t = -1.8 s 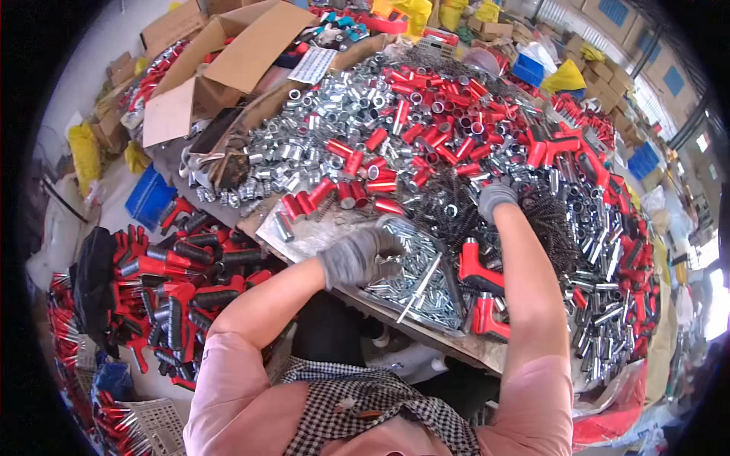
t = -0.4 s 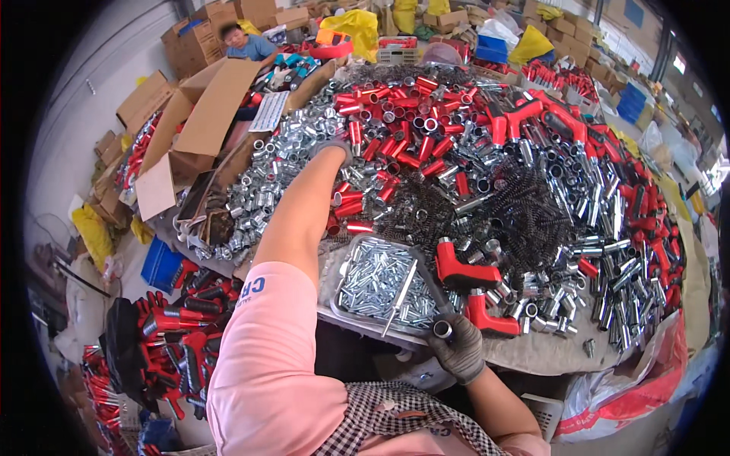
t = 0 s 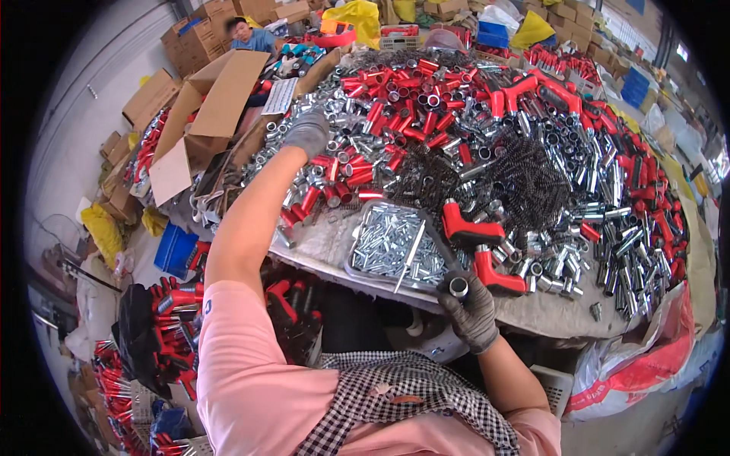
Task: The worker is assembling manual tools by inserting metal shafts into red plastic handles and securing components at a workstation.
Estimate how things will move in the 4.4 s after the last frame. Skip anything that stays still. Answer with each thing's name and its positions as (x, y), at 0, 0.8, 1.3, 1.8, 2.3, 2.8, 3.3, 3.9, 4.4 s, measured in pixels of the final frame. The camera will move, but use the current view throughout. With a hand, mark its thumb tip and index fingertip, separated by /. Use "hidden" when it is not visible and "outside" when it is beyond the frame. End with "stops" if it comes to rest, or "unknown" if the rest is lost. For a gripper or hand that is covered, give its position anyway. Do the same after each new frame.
steel shaft with dark base: (459, 287) (451, 337) (440, 348) (383, 304) (405, 325) (433, 350) (458, 289) (464, 247) (435, 193)
thin dark coil spring: hidden hidden hidden hidden hidden hidden hidden (384, 178) (399, 209)
left hand: (322, 125)/(321, 126) (425, 357)/(431, 336) (419, 337)/(425, 334) (426, 346)/(419, 336) (453, 366)/(467, 352) (337, 215)/(321, 216) (344, 204)/(346, 194) (379, 179)/(383, 185) (382, 192)/(396, 204)
right hand: (441, 299)/(447, 280) (428, 340)/(425, 326) (423, 350)/(427, 320) (419, 347)/(420, 327) (421, 345)/(413, 332) (427, 360)/(437, 338) (476, 314)/(470, 292) (461, 274)/(457, 269) (423, 208)/(424, 201)

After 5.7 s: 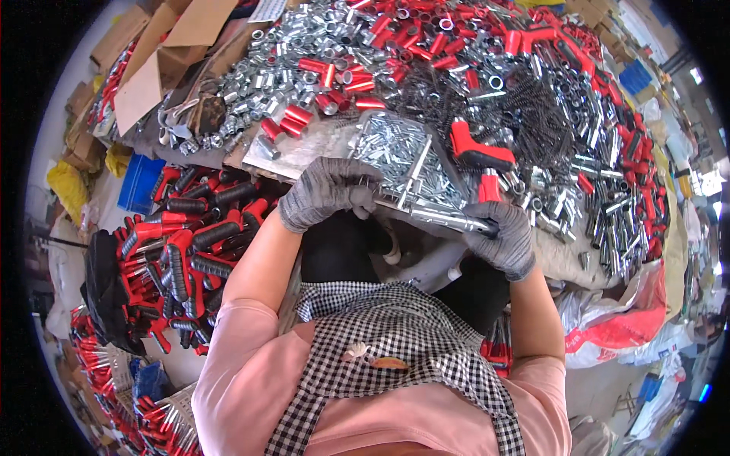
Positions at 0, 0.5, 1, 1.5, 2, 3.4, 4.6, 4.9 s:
steel shaft with dark base: (452, 220) (445, 237) (456, 249) (489, 227) (484, 229) (442, 263) (454, 262) (462, 239)
chrome metal tube: (485, 99) (485, 99) (485, 99) (480, 82) (470, 65) (424, 251) (411, 235) (348, 152)
left hand: (370, 196)/(378, 181) (416, 247)/(433, 222) (435, 260)/(454, 240) (475, 87)/(466, 69) (468, 85)/(459, 74) (408, 233)/(404, 238) (388, 197)/(387, 220) (310, 137)/(324, 149)
right hand: (469, 236)/(470, 212) (454, 252)/(469, 230) (456, 273)/(456, 237) (492, 244)/(492, 234) (485, 248)/(487, 237) (419, 281)/(435, 232) (449, 277)/(453, 256) (464, 266)/(470, 247)

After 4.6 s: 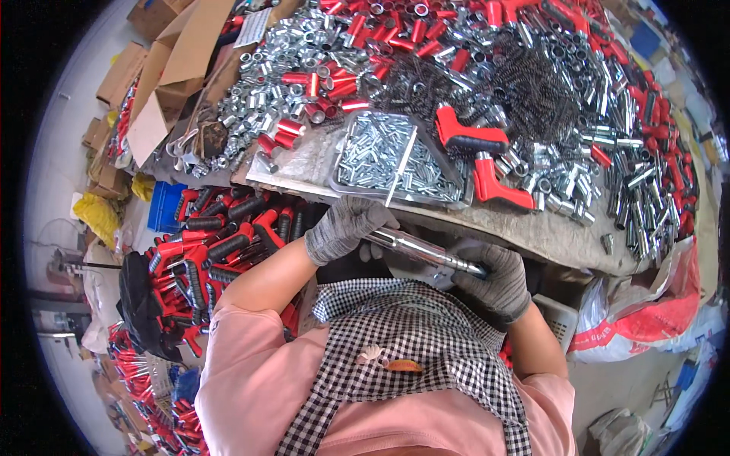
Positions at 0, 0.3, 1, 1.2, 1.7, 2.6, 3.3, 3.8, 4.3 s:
steel shaft with dark base: (461, 264) (467, 241) (466, 218) (466, 217) (463, 219) (452, 245) (438, 290) (430, 276) (446, 248)
chrome metal tube: (408, 244) (347, 166) (336, 148) stops
chrome metal tube: hidden hidden hidden hidden (340, 48) (386, 189) (412, 281) (417, 270) (435, 240)
left hand: (384, 208)/(390, 229) (309, 157)/(325, 165) (337, 114)/(326, 105) (350, 51)/(336, 43) (341, 40)/(344, 45) (369, 178)/(359, 150) (401, 257)/(397, 265) (413, 255)/(407, 255) (373, 141)/(379, 123)
right hand: (456, 280)/(460, 258) (470, 267)/(477, 247) (467, 240)/(471, 220) (465, 237)/(473, 219) (464, 239)/(470, 221) (460, 263)/(465, 246) (421, 309)/(434, 252) (412, 294)/(418, 262) (440, 262)/(449, 243)

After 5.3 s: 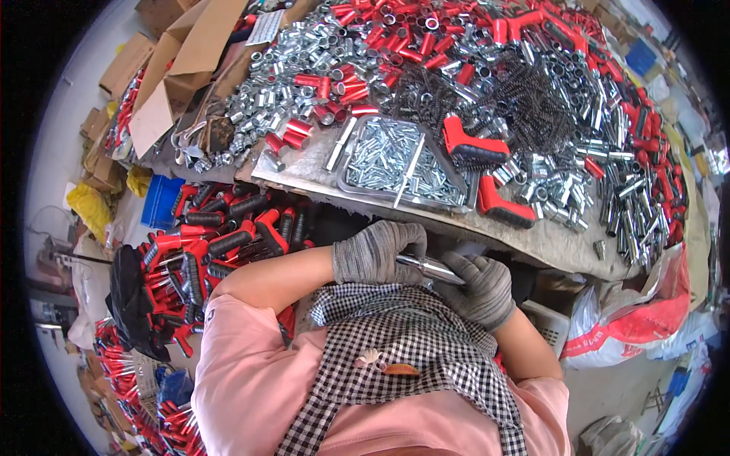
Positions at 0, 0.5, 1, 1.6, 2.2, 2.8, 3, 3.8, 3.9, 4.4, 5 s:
steel shaft with dark base: (443, 274) (442, 279) (431, 277) (437, 264) (426, 267) (421, 263) (423, 265) (402, 292) (405, 291) hidden hidden
chrome metal tube: (429, 268) (431, 276) (419, 272) (425, 252) (414, 253) (410, 249) (419, 258) (402, 277) (408, 277) hidden hidden
red cylindrical sleeve: (274, 142) (274, 142) (274, 142) hidden hidden (377, 206) (402, 228) (400, 233) (408, 234) (408, 233) (412, 241)
left hand: (417, 280)/(415, 257) (412, 291)/(408, 269) (404, 282)/(403, 262) (299, 143)/(281, 132) (286, 133)/(284, 131) (367, 195)/(374, 181) (392, 219)/(398, 201) (401, 254)/(421, 245) (408, 258)/(428, 251) (420, 260)/(414, 249) (421, 269)/(413, 255)
right hand: (440, 286)/(448, 257) (445, 287)/(452, 271) (442, 297)/(438, 261) (451, 293)/(448, 263) (441, 290)/(436, 266) (435, 282)/(422, 263) (436, 277)/(418, 263) (485, 199)/(485, 184) (492, 182)/(487, 168) (493, 174)/(496, 161) (473, 168)/(477, 152)

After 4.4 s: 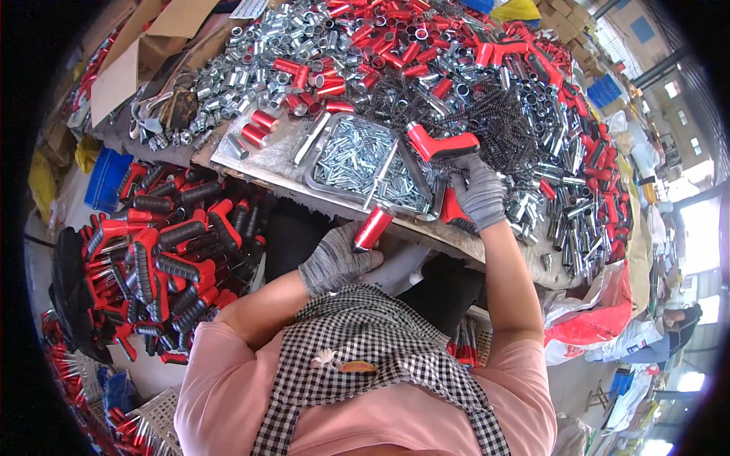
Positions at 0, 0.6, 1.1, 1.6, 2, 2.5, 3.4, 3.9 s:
red cylindrical sleeve: (372, 229) (374, 238) (375, 245) (387, 261) (386, 266) (382, 264) (382, 304) (385, 290)
red and black pistol-grip handle: (454, 211) (454, 211) (454, 211) (454, 211) (454, 211) (465, 204) (445, 287) (436, 300)
left hand: (382, 258)/(375, 246) (381, 267)/(372, 252) (381, 274)/(377, 254) (383, 279)/(377, 254) (384, 288)/(378, 263) (380, 284)/(372, 262) (353, 331)/(379, 308) (366, 301)/(363, 285)
right hand: (455, 176)/(459, 164) (436, 168)/(441, 154) (434, 171)/(437, 161) (412, 269)/(412, 257) (420, 281)/(421, 228) (459, 217)/(472, 180) (434, 311)/(416, 305) (430, 309)/(413, 286)

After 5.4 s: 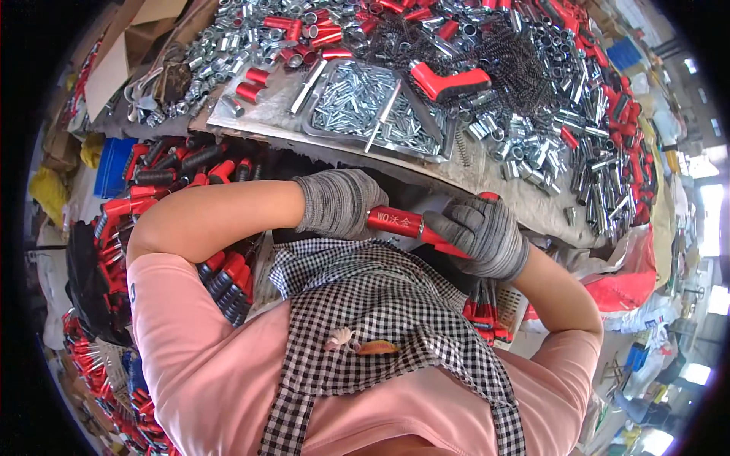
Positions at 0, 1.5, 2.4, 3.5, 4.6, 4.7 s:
red cylindrical sleeve: (395, 221) (389, 222) (391, 205) (413, 184) (385, 238) (394, 203)
red and black pistol-grip handle: (454, 239) (447, 242) (448, 233) (490, 221) (446, 237) (446, 240)
left hand: (371, 237)/(367, 218) (364, 238)/(361, 221) (355, 211)/(356, 202) (368, 189)/(380, 159) (360, 250)/(350, 235) (366, 202)/(353, 172)
right hand: (447, 248)/(430, 220) (444, 247)/(425, 230) (433, 239)/(423, 203) (456, 236)/(450, 190) (435, 246)/(420, 232) (417, 250)/(411, 223)

